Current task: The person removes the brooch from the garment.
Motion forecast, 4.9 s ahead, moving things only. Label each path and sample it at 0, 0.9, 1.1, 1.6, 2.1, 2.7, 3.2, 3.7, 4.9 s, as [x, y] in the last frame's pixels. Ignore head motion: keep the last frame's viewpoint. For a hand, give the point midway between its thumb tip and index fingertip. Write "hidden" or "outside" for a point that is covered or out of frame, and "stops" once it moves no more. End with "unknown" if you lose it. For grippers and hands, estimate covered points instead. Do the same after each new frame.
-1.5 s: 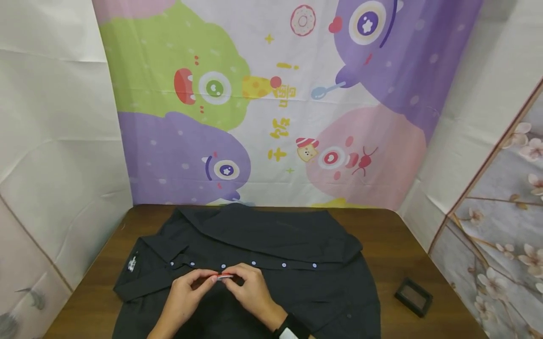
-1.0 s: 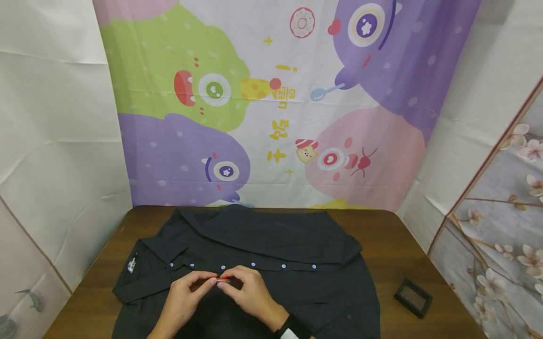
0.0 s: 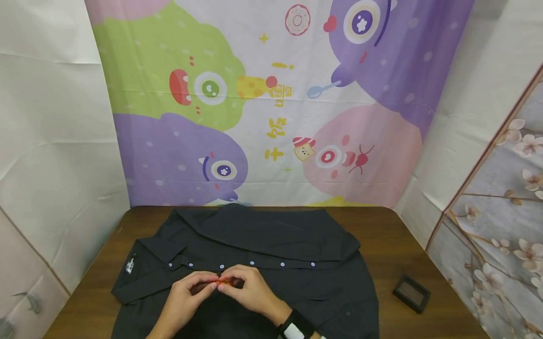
round red and yellow brooch: [223, 281] [227, 286] [226, 286] [225, 285] [226, 285] [226, 285] [227, 282] [230, 278] [233, 270]
right hand: [218, 278] [222, 281] [221, 282] [221, 283] [220, 281] [220, 282] [221, 280] [224, 277] [227, 271]

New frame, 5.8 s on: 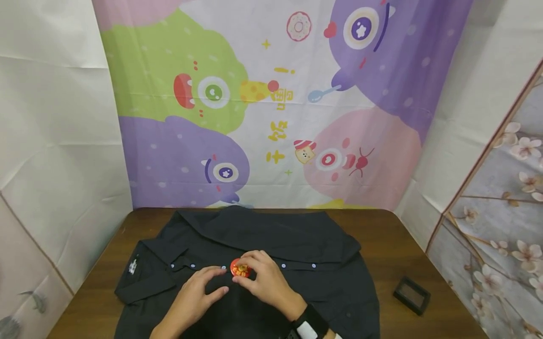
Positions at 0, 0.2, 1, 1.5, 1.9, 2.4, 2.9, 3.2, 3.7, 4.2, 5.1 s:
round red and yellow brooch: [240, 268] [243, 268] [245, 270] [250, 268] [250, 268] [252, 268] [256, 266] [261, 262] [265, 259] [273, 256] [285, 252]
left hand: [228, 275] [227, 277] [226, 282] [223, 286] [219, 292] [218, 296] stops
right hand: [234, 268] [236, 267] [238, 267] [241, 266] [242, 265] [244, 266] [248, 263] [251, 260] [256, 257] [264, 254] [275, 249]

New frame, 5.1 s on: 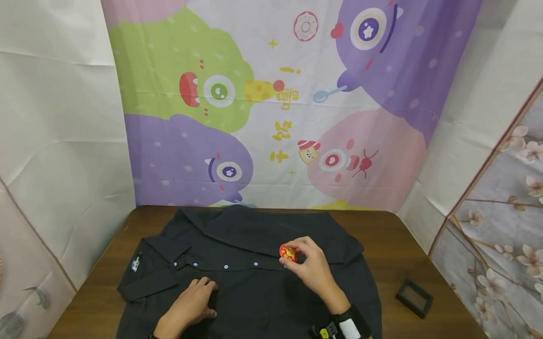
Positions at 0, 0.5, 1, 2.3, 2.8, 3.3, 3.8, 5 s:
round red and yellow brooch: [288, 252] [292, 249] [299, 248] [317, 248] [325, 249] [333, 251] [339, 252] [356, 255]
right hand: [278, 250] [282, 245] [290, 244] [306, 244] [314, 244] [322, 245] [328, 247] [345, 248]

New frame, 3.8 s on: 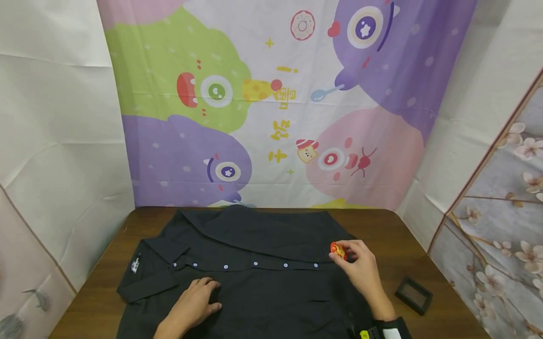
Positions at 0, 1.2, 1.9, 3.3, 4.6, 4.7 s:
round red and yellow brooch: [339, 250] [355, 253] [364, 259] [384, 267] [400, 275] [402, 275]
right hand: [327, 246] [344, 247] [352, 252] [370, 258] [386, 267] [388, 267]

